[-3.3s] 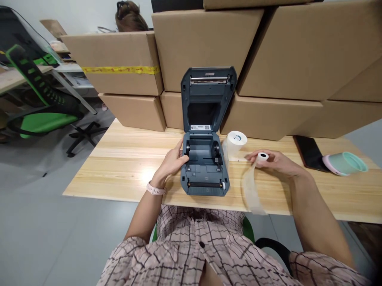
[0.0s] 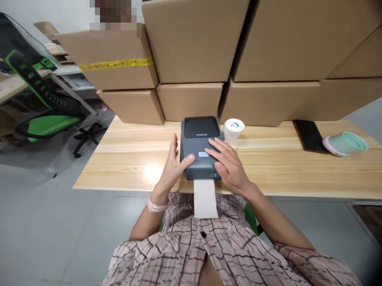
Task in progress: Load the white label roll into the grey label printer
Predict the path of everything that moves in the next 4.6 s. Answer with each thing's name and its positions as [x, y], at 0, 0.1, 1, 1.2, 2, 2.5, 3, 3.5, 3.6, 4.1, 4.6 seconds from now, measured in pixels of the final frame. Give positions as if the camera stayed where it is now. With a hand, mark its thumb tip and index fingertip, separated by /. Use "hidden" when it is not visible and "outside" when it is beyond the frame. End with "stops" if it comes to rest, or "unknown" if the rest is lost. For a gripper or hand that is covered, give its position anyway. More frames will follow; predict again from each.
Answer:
grey label printer lid: [201, 145] [201, 146] [201, 145] [202, 147] [200, 86] stops
small white paper roll: hidden hidden hidden hidden [201, 148] [201, 148] [267, 138] [252, 140] stops
large white label roll: [233, 130] [233, 130] [233, 130] [233, 130] [233, 130] [233, 130] [233, 130] [233, 130] [233, 130] [223, 126] [202, 142]
left hand: [191, 153]/[176, 133] [195, 157]/[179, 137] [201, 193]/[197, 208] [168, 171]/[176, 186] [193, 145]/[186, 126] [190, 147]/[186, 125] [189, 147]/[185, 124] stops
right hand: [217, 162]/[204, 149] [216, 162]/[203, 150] [203, 166]/[201, 159] [221, 172]/[213, 149] [202, 132]/[195, 133] [197, 150]/[183, 138] [264, 145]/[256, 129] [252, 139]/[246, 120] [243, 137]/[236, 118] [223, 135]/[212, 122] [197, 154]/[197, 141]

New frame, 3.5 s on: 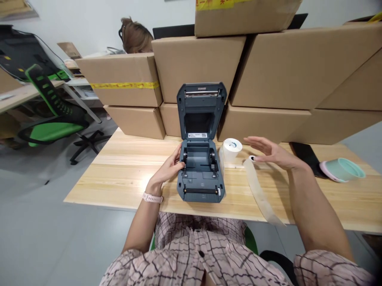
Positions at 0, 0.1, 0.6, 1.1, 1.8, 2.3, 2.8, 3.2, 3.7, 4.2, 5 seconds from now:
grey label printer lid: [201, 110] [201, 110] [201, 110] [201, 110] [201, 110] [201, 110] [201, 110] [202, 123] [200, 165] stops
large white label roll: [230, 150] [230, 150] [221, 146] [200, 159] stops
left hand: [187, 164]/[185, 141] [187, 164]/[185, 141] [186, 163]/[183, 142] [186, 163]/[183, 142] [186, 162]/[184, 143] [186, 162]/[184, 142] [195, 184]/[178, 159] [190, 187]/[173, 159] [187, 180]/[173, 157] [180, 190]/[175, 179] [176, 194]/[182, 207]
right hand: [250, 160]/[244, 141] [241, 157]/[234, 138] [221, 157]/[211, 142] [195, 173]/[196, 158] [197, 212]/[188, 182] [198, 216]/[188, 184] [225, 100]/[221, 86] [233, 117]/[212, 110] [214, 196]/[203, 177] [216, 197]/[200, 179] [210, 188]/[205, 173]

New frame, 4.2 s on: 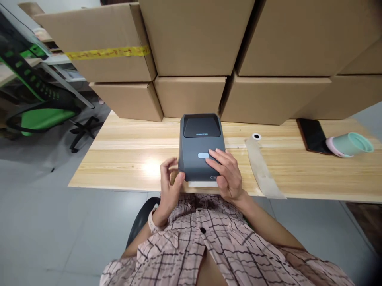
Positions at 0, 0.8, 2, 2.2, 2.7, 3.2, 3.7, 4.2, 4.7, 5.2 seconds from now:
grey label printer lid: [202, 146] [202, 146] [204, 94] [200, 83] [201, 80] stops
small white paper roll: [255, 140] [255, 140] [255, 140] [255, 140] [255, 140] [255, 140] [255, 140] [254, 139] [203, 142] [200, 146]
large white label roll: [199, 138] [199, 138] [199, 138] [199, 138] [199, 137] [219, 136] [241, 122] [235, 124] stops
left hand: [182, 171]/[176, 161] [177, 176]/[185, 187] [176, 129]/[173, 111] [188, 144]/[178, 118] [185, 145]/[183, 129] [184, 147]/[186, 129] stops
right hand: [219, 176]/[202, 160] [213, 167]/[207, 153] [232, 88]/[234, 54] [222, 48]/[228, 22] [196, 141]/[183, 111] [223, 148]/[194, 114] [240, 129]/[230, 108] [256, 147]/[247, 133] [201, 147]/[192, 138] [202, 157]/[200, 156]

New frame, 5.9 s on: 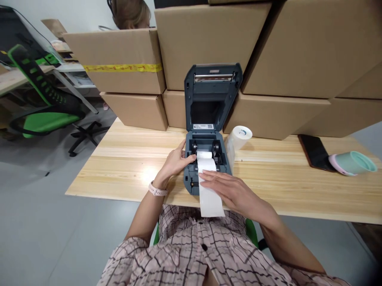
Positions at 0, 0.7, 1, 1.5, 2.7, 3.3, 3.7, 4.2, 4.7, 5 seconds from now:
grey label printer lid: [211, 96] [211, 96] [211, 96] [215, 118] [208, 161] [211, 155] [214, 110] [210, 97] stops
left hand: [198, 155]/[193, 140] [200, 155]/[192, 139] [197, 156]/[189, 142] [171, 160]/[165, 143] [209, 204]/[203, 215] [182, 186]/[185, 201] [195, 152]/[186, 135] [198, 154]/[189, 133] [192, 156]/[185, 133] [193, 156]/[184, 133]
right hand: [213, 189]/[198, 187] [207, 198]/[199, 190] [244, 126]/[241, 106] [265, 102]/[228, 101] [225, 179]/[214, 170] [240, 199]/[241, 164] [234, 118]/[256, 73] [215, 136]/[207, 135] [205, 154]/[197, 155] [207, 162]/[194, 156]

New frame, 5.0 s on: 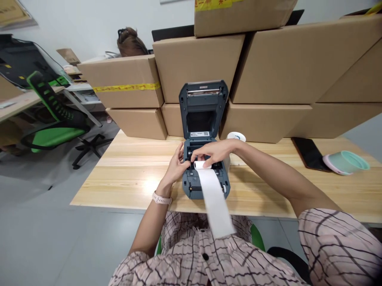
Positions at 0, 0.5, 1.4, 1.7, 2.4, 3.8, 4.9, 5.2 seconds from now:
grey label printer lid: [203, 108] [203, 108] [203, 108] [203, 108] [203, 108] hidden [204, 163] [204, 163]
small white paper roll: [202, 164] [262, 162] [259, 162] stops
large white label roll: [236, 141] [236, 141] [222, 146] [206, 154] [204, 158] stops
left hand: [191, 162]/[183, 141] [192, 162]/[186, 142] [191, 162]/[186, 141] [192, 161]/[178, 140] [190, 162]/[178, 140] [201, 190]/[178, 164] [187, 185]/[181, 174] [201, 206]/[196, 219]
right hand: [205, 167]/[192, 163] [262, 170]/[257, 162] [223, 157]/[211, 140] [198, 168]/[195, 154] [195, 171]/[192, 156] unknown

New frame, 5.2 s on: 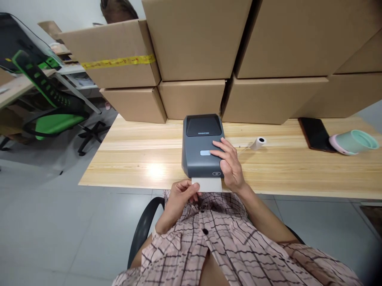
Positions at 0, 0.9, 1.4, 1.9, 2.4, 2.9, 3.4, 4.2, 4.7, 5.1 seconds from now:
grey label printer lid: [203, 145] [204, 145] [207, 131] [201, 86] stops
small white paper roll: [260, 143] [260, 143] [260, 143] [260, 143] [260, 143] [260, 143] [260, 143] [217, 141] [198, 143] [200, 144]
large white label roll: [202, 139] [202, 139] [202, 139] [202, 139] [201, 138] [237, 120] [233, 122] stops
left hand: [199, 184]/[195, 196] [189, 173]/[181, 155] [177, 155]/[178, 137] [192, 142]/[185, 126] [187, 146]/[185, 128] [187, 146]/[186, 128] unknown
right hand: [222, 161]/[208, 153] [218, 170]/[223, 146] [228, 159]/[229, 123] [215, 54]/[222, 37] [198, 146]/[187, 121] [235, 136]/[218, 97] [233, 128]/[229, 111] [222, 149]/[214, 147] [199, 148]/[193, 145] [208, 163]/[199, 161]

